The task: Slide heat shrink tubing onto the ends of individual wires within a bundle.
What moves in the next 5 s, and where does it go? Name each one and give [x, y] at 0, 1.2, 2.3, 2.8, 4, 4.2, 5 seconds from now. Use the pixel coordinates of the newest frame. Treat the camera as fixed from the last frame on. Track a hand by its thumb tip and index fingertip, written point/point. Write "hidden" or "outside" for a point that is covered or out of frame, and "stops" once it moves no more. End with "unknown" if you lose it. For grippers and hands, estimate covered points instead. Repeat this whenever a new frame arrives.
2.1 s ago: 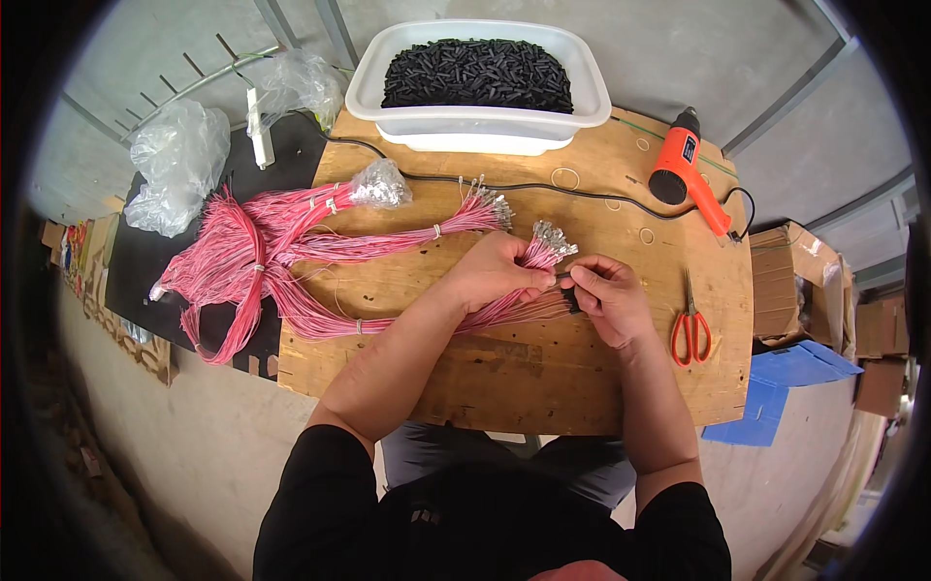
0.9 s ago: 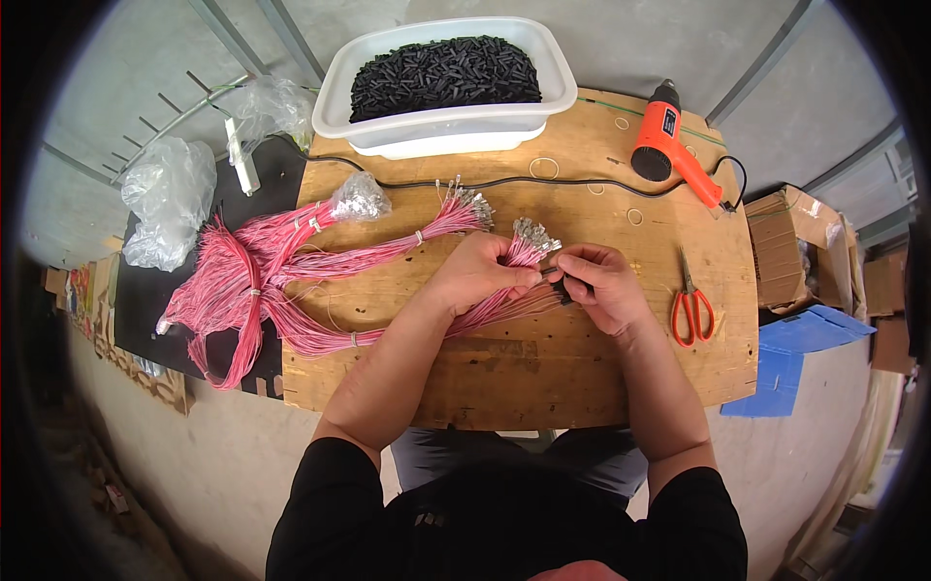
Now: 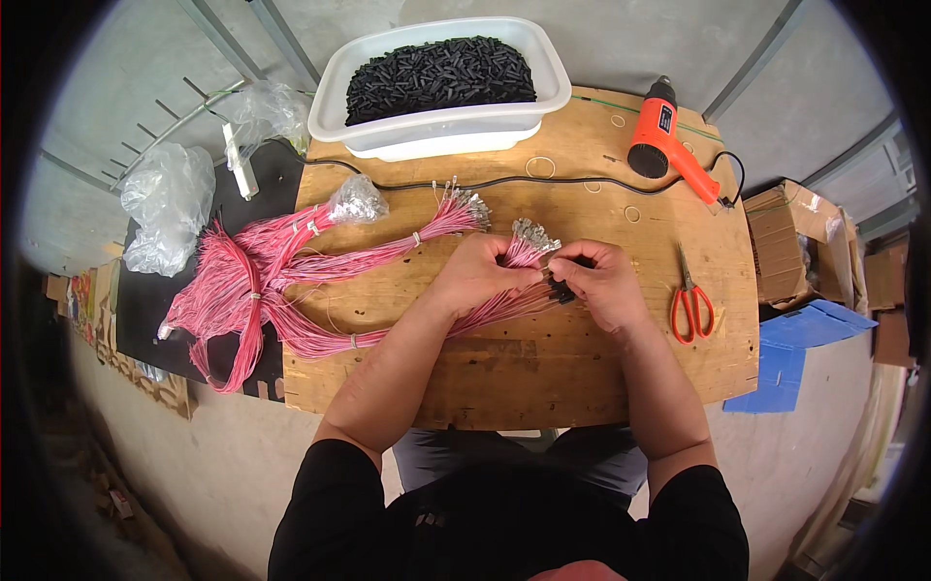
handful of black heat shrink tubes: [583, 261] [590, 281] [590, 259] [588, 261] [592, 258] [589, 276] [588, 290]
right hand: [555, 263]/[553, 263] [571, 257]/[562, 248] [560, 256]/[556, 250] [560, 263]/[557, 255] [568, 258]/[564, 247] [576, 247]/[565, 249] [565, 257]/[556, 260]

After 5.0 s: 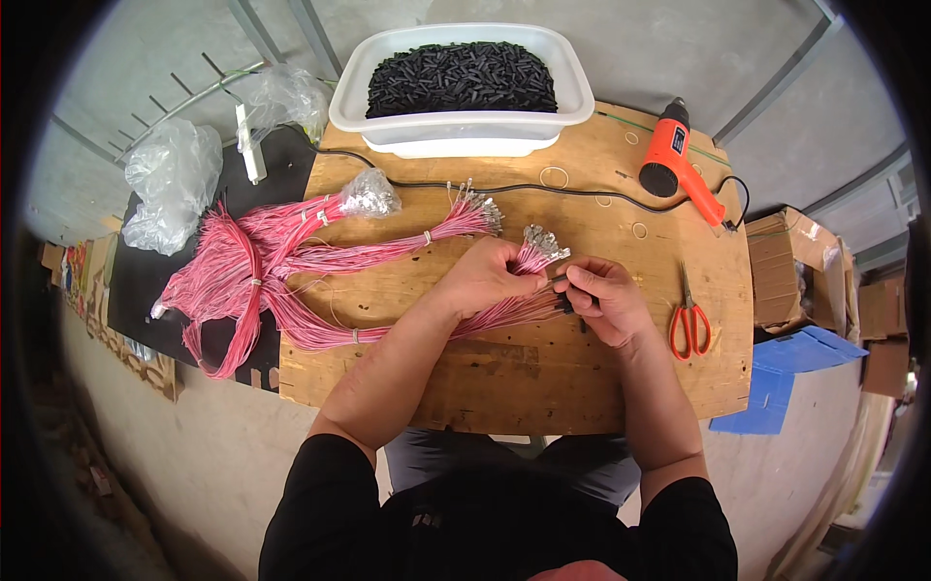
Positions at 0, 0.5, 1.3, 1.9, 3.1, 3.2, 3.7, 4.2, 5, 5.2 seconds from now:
handful of black heat shrink tubes: [594, 301] [620, 290] [637, 287] [651, 284] [596, 261] [596, 261] [592, 264] [594, 267] [596, 272] [602, 266]
black heat shrink tube: [583, 327] [583, 327] [584, 318] [622, 244] [622, 174] stops
right hand: [574, 268]/[564, 270] [602, 254]/[591, 261] [595, 322]/[598, 314] [638, 252]/[640, 248] [564, 259]/[562, 256] [564, 260]/[561, 257] [564, 264]/[562, 263] [564, 267]/[564, 263] [569, 275]/[569, 272] [573, 267]/[569, 258]

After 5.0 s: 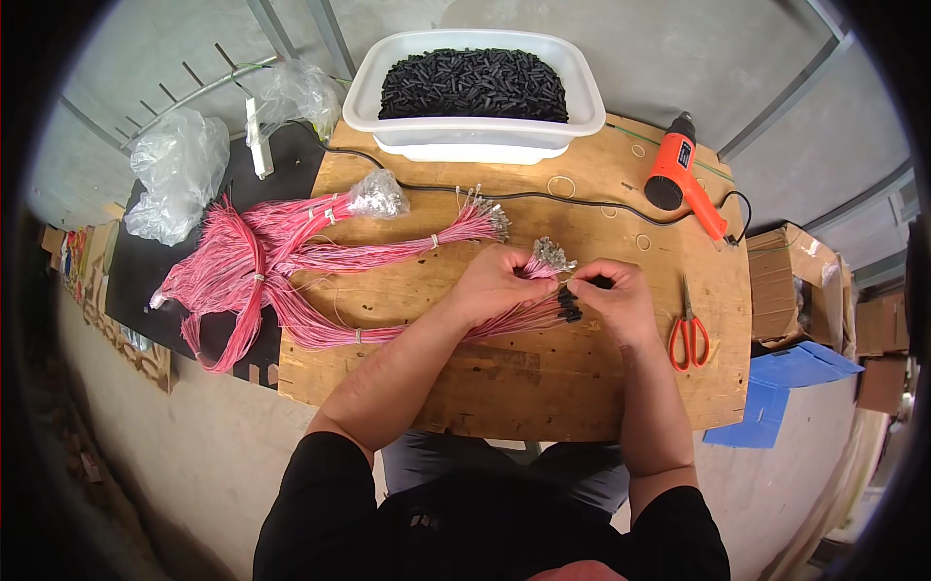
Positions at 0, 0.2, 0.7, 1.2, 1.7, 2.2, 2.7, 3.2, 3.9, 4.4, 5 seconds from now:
handful of black heat shrink tubes: [599, 282] [605, 276] [604, 276] [604, 276] [604, 275] [605, 276] [601, 294] [598, 298] [592, 294] [611, 282] [632, 269]
right hand: [573, 284]/[572, 281] [576, 276]/[573, 267] [574, 271]/[576, 262] [575, 271]/[578, 261] [575, 275]/[575, 267] [576, 274]/[574, 264] [589, 261]/[578, 263] [582, 263]/[573, 266] [580, 265]/[571, 268] [559, 276]/[570, 273] [622, 249]/[621, 244]

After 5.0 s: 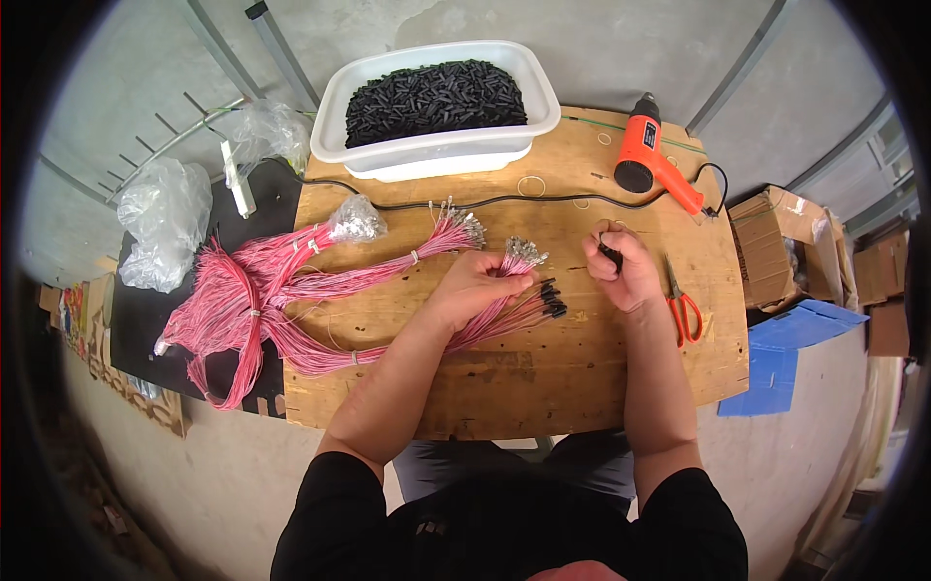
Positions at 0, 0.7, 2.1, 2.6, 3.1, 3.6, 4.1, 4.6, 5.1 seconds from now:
handful of black heat shrink tubes: [611, 256] [574, 257] [577, 259] [578, 260] [576, 262] [580, 258] [583, 287] [583, 289] hidden
right hand: [598, 238]/[597, 233] [548, 260]/[544, 254] [550, 262]/[549, 254] [552, 266]/[550, 258] [548, 269]/[546, 259] [556, 261]/[553, 252] [561, 256]/[550, 260] [556, 262]/[546, 264] [563, 254]/[555, 250]

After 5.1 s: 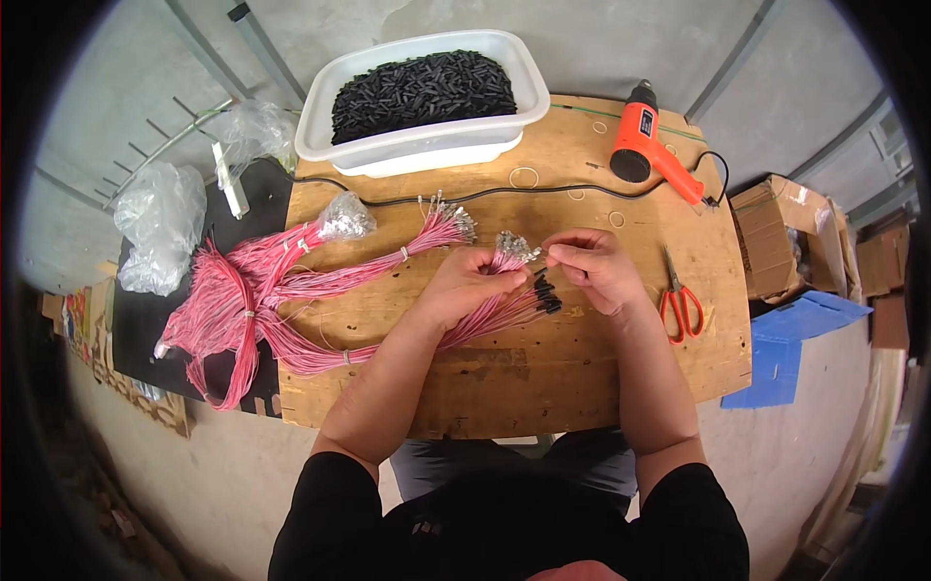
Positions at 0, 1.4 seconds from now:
right hand: [555, 248]/[548, 244] [525, 261]/[527, 260]

